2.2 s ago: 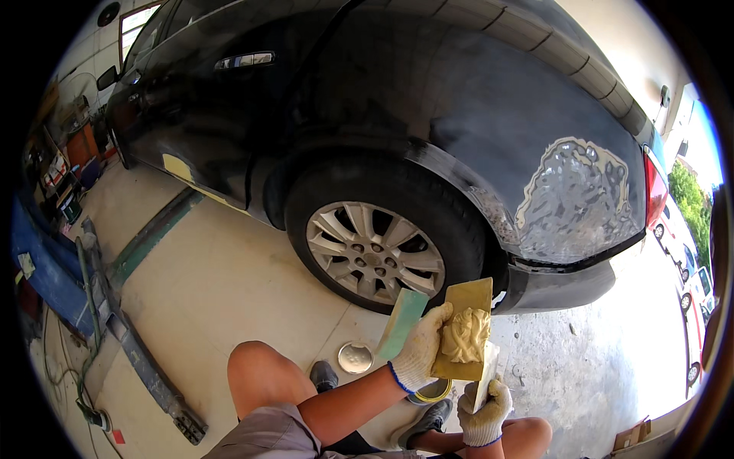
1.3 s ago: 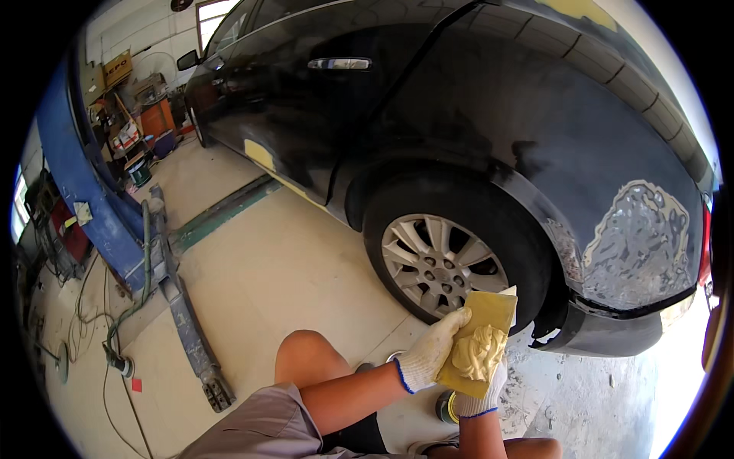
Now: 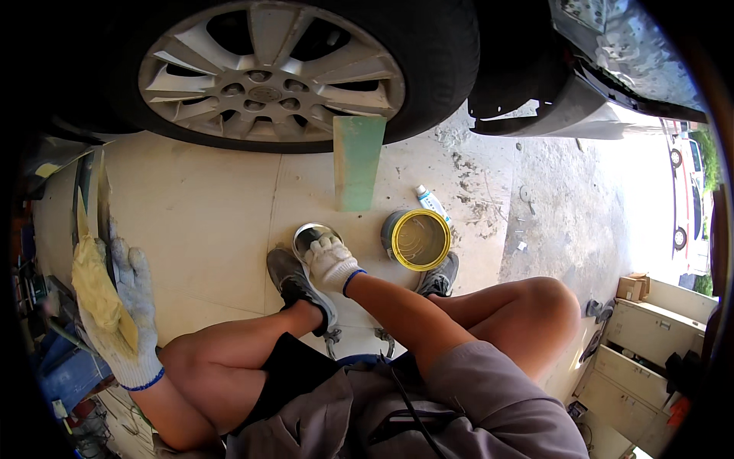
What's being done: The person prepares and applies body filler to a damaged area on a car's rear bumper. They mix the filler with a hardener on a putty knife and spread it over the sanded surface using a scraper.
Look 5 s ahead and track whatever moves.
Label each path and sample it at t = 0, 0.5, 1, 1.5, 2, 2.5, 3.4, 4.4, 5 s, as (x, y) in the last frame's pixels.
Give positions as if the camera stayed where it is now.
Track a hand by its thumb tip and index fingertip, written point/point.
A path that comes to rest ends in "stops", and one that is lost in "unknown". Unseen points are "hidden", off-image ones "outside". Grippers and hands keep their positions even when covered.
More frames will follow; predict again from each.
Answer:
putty knife loaded with yellow filler: (97, 281) (124, 271) (126, 258) (121, 281) (132, 277) (227, 219) (156, 302) (142, 292) (155, 276)
metal scraper: (103, 207) (157, 145) (168, 143) (150, 173) (167, 154) (291, 101) (211, 153) (190, 165) (196, 179)
round metal can lid: (315, 242) (451, 265) (426, 235) (474, 214) (423, 244) (423, 241) (418, 243) stops
left hand: (87, 282)/(91, 238) (105, 244)/(126, 196) (167, 245)/(142, 199) (102, 268)/(119, 213) (106, 261)/(129, 203) (158, 194)/(215, 150) (176, 258)/(141, 221) (163, 261)/(147, 221) (168, 249)/(156, 211)
right hand: (314, 263)/(318, 256) (463, 245)/(469, 234) (422, 227)/(430, 224) (465, 202)/(472, 194) (422, 232)/(430, 228) (418, 230)/(426, 225) (449, 213)/(470, 195) (402, 240)/(402, 234) (437, 215)/(442, 205)

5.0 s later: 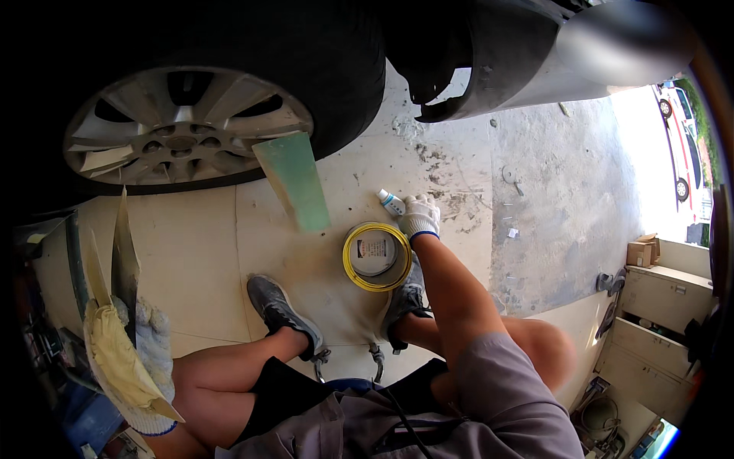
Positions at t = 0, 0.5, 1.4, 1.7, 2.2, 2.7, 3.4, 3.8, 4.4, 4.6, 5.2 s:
putty knife loaded with yellow filler: (116, 350) (208, 252) (541, 281) (547, 335) (532, 259) (550, 340) (555, 333) (547, 349) (549, 355) (556, 354) (551, 349)
metal scraper: (125, 258) (267, 182) (582, 280) (593, 326) (582, 255) (593, 328) (597, 320) (591, 337) (589, 349) (598, 347) (592, 342)
white and blue hardener tube: (395, 205) (472, 185) (520, 409) (480, 382) (494, 376) (487, 364) (495, 375) (492, 387) (490, 398) (494, 394) (486, 383)
left hand: (116, 328)/(105, 293) (194, 240)/(249, 228) (559, 263)/(575, 248) (572, 302)/(576, 319) (545, 238)/(560, 246) (574, 317)/(575, 328) (571, 310)/(576, 319) (569, 325)/(571, 335) (570, 337)/(574, 339) (576, 334)/(581, 338) (570, 328)/(576, 331)
right hand: (401, 214)/(407, 202) (480, 215)/(483, 195) (531, 426)/(518, 404) (465, 414)/(468, 388) (493, 405)/(482, 395) (495, 384)/(482, 369) (501, 398)/(496, 376) (507, 402)/(490, 382) (507, 407)/(491, 393) (493, 417)/(497, 388) (465, 416)/(464, 403)

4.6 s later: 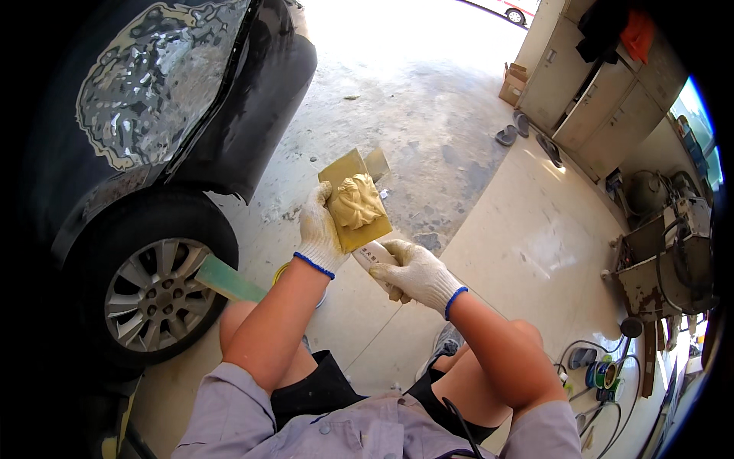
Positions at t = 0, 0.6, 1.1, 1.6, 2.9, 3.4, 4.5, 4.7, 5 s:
putty knife loaded with yellow filler: (354, 201) (357, 204) (381, 219) (378, 218) (368, 221) (342, 210) (330, 198) (327, 196) (337, 202)
metal scraper: (376, 164) (378, 168) (411, 179) (405, 182) (377, 180) (362, 178) (333, 168) (328, 166) hidden
white and blue hardener tube: (378, 263) (375, 266) (382, 284) (388, 289) (382, 297) (364, 274) (404, 248) (386, 255) (394, 254)
left hand: (330, 183)/(358, 178) (332, 185)/(360, 180) (357, 193)/(382, 192) (349, 197)/(376, 198) (336, 202)/(363, 197) (321, 194)/(347, 191) (297, 188)/(322, 180) (292, 188)/(314, 180) (304, 189)/(317, 186)
right hand: (375, 270)/(381, 259) (378, 294)/(384, 292) (369, 292)/(368, 286) (376, 252)/(356, 276) (358, 285)/(364, 281) (354, 287)/(359, 271) (396, 237)/(391, 236) (381, 241)/(375, 238) (386, 239)/(392, 246)

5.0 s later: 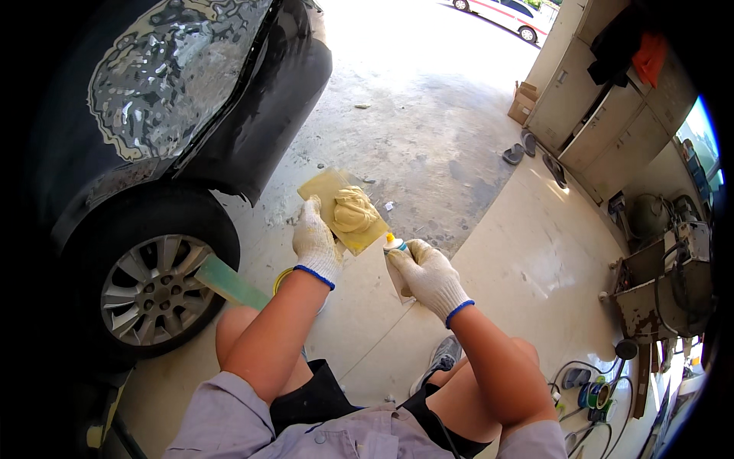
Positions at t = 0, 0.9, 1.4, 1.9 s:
putty knife loaded with yellow filler: (347, 211) (368, 221) stops
left hand: (315, 196)/(327, 194) (334, 201)/(345, 207) stops

